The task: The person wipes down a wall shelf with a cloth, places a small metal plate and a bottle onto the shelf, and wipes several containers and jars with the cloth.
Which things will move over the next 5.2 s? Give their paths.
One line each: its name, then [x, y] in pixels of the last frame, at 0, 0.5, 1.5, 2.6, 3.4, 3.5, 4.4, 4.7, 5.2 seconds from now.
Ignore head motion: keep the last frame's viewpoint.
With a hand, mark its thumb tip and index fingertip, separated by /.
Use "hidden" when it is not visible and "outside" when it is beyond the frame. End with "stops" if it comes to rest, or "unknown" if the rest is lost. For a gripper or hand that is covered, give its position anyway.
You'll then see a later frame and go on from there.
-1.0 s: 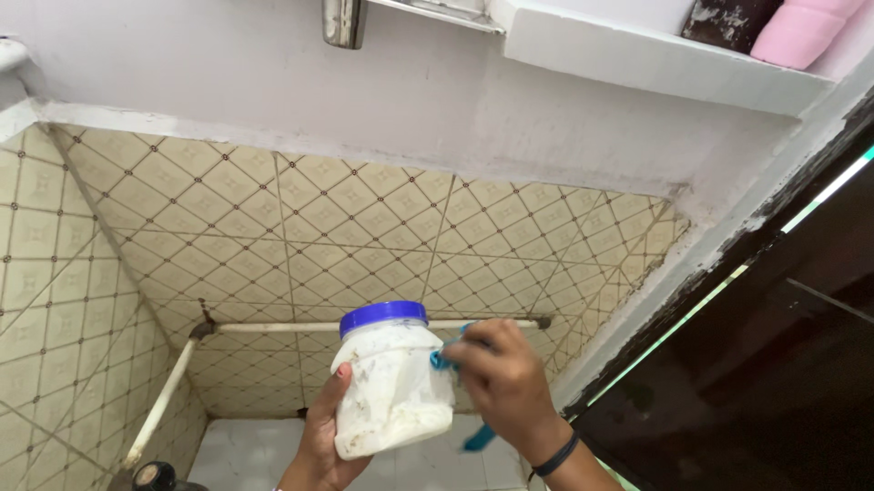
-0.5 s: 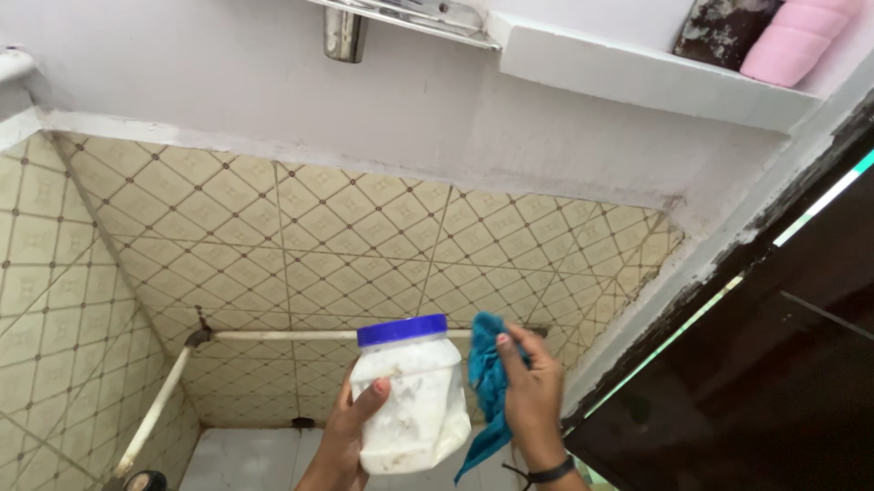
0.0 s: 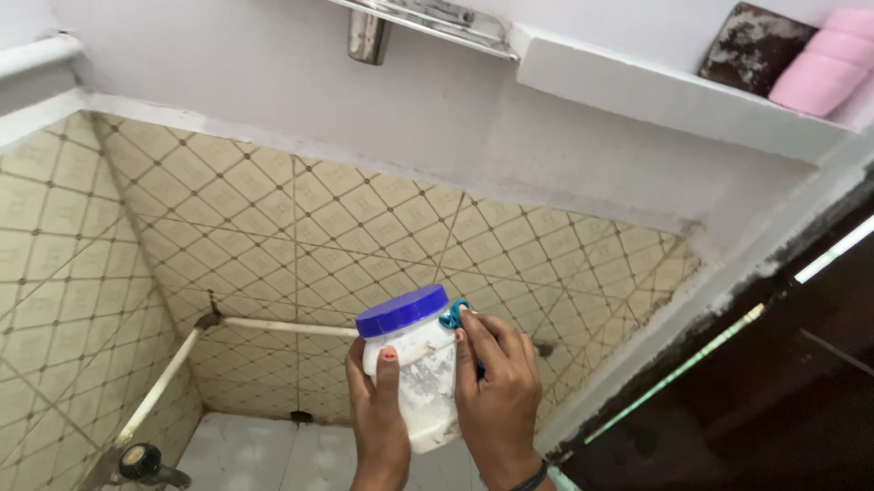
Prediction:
white plastic jar with blue lid: [417, 370] [426, 339] [458, 342] [508, 341] [500, 339] [516, 328] [519, 331] [495, 314] [538, 322]
teal cloth: [455, 316] [494, 345] [491, 398] [530, 407] [449, 335] [493, 324] [439, 299] [432, 331] [451, 300]
left hand: [382, 352]/[374, 331] [394, 335]/[395, 323] [420, 330]/[431, 319] [516, 408]/[446, 328] [445, 336]/[436, 300] [502, 339]/[483, 284] [424, 287]/[440, 274] [411, 325]/[448, 314] [442, 311]/[484, 298]
right hand: [461, 338]/[465, 312] [446, 373]/[444, 339] [490, 344]/[512, 298] [563, 378]/[531, 351] [520, 359]/[542, 342] [515, 363]/[543, 341] [573, 352]/[539, 319] [514, 343]/[518, 311] [525, 345]/[534, 314]

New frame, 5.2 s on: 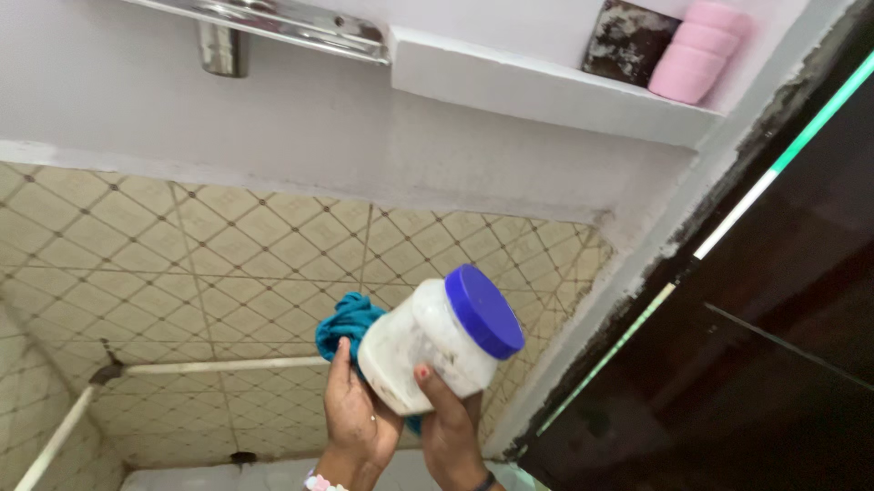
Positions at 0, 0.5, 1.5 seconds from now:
white plastic jar with blue lid: [437, 340] [404, 328] [410, 360]
teal cloth: [350, 327] [310, 328] [343, 327]
left hand: [340, 342]/[387, 320] [288, 333]/[332, 305] [319, 358]/[366, 333]
right hand: [422, 368]/[435, 330] [372, 364]/[428, 324] [392, 398]/[406, 357]

